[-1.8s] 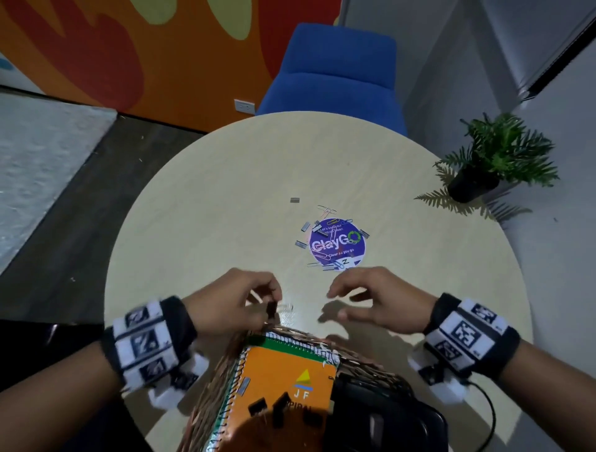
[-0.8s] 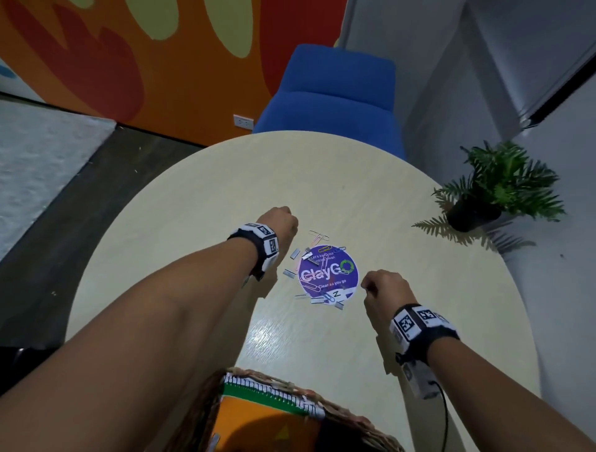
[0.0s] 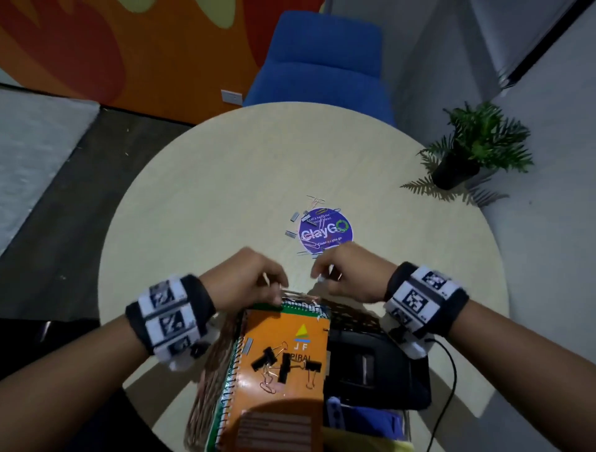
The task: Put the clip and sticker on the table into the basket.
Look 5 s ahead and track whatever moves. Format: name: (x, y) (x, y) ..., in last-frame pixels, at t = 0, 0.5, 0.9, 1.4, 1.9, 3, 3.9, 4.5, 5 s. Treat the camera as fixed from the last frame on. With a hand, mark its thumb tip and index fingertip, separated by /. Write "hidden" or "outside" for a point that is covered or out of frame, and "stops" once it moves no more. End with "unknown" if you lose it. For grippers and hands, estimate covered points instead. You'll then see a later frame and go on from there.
strip of staples: (294, 216) (294, 216) (294, 216) (294, 216) (294, 216) (276, 210) hidden hidden hidden
left hand: (283, 296)/(288, 290) (270, 237)/(272, 230) (289, 237)/(287, 230) (291, 236)/(288, 234) (275, 249)/(280, 246) (281, 217)/(283, 217) (265, 255)/(272, 253) (304, 255)/(301, 252) (288, 241)/(286, 244)
right hand: (326, 281)/(315, 280) (306, 320)/(295, 311) (339, 260)/(343, 257) (340, 249)/(340, 255) (296, 332)/(288, 332) (330, 244)/(334, 251) (302, 313)/(297, 315) (325, 254)/(321, 254) (328, 260)/(330, 263)

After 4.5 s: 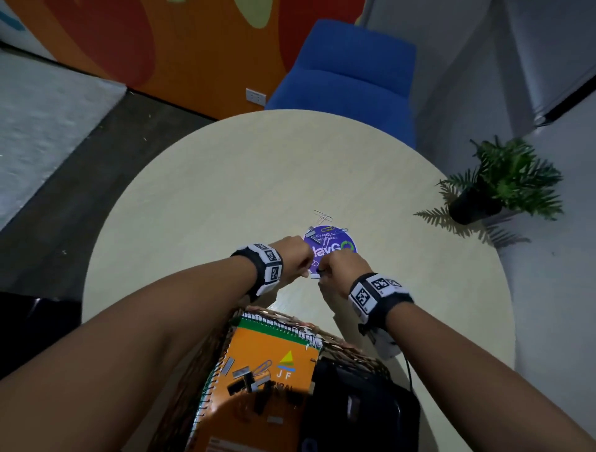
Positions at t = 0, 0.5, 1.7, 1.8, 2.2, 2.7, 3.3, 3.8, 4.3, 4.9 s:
left hand: (303, 273)/(299, 269) (287, 259)/(284, 261) (309, 262)/(308, 264) (308, 262)/(307, 266) (308, 266)/(307, 268) (263, 357)/(272, 359) (290, 244)/(284, 244) (302, 245)/(295, 239) (286, 291)/(283, 285) (266, 258)/(267, 254)
right hand: (325, 276)/(321, 275) (327, 283)/(329, 286) (339, 268)/(330, 263) (338, 267)/(333, 266) (342, 262)/(344, 269) (324, 300)/(315, 304) (343, 269)/(339, 269) (348, 258)/(344, 260) (347, 263)/(343, 266) (283, 342)/(271, 342)

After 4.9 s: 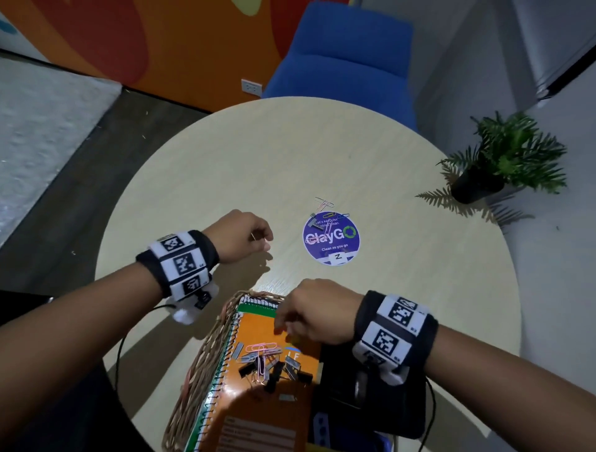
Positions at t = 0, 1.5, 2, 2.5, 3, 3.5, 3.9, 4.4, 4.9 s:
left hand: (269, 245)/(270, 242) (265, 326)/(270, 333) (296, 223)/(292, 224) (307, 234)/(303, 230) (275, 240)/(274, 246) (272, 338)/(277, 332) (313, 211)/(309, 204) (311, 218)/(314, 217) (270, 305)/(281, 311)
right hand: (290, 324)/(277, 326) (324, 289)/(315, 288) (314, 256)/(310, 254) (325, 236)/(323, 238) (308, 292)/(297, 293) (351, 224)/(343, 214) (353, 233)/(349, 235) (339, 280)/(335, 283) (328, 253)/(326, 252)

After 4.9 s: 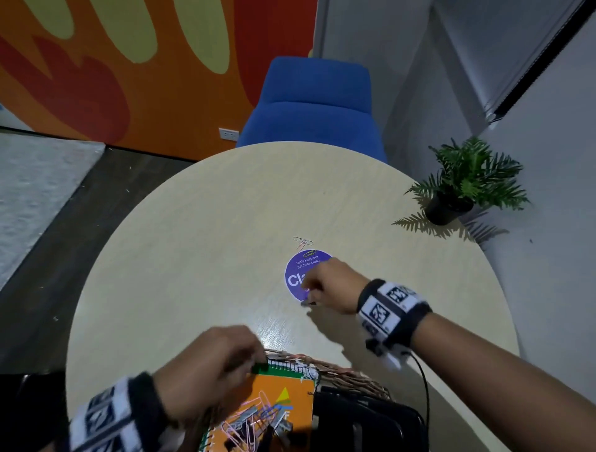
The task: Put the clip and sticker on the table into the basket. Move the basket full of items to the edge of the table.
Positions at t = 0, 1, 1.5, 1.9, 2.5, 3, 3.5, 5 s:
wicker basket of stationery: (298, 415) (298, 415) (298, 415) (298, 415) (298, 415) outside (295, 435) (377, 352)
pink paper clip: (304, 244) (304, 244) (265, 261) (267, 398) hidden hidden hidden hidden
left hand: (249, 364)/(261, 371) (302, 255)/(292, 253) (265, 270)/(269, 268) (256, 407)/(257, 396) outside (214, 392)/(225, 390) (290, 349)/(275, 355) (330, 362)/(342, 342)
right hand: (309, 296)/(308, 294) (316, 320)/(314, 328) (311, 272)/(306, 273) (310, 253)/(310, 250) (288, 372)/(279, 373) outside outside (474, 416)/(474, 384)

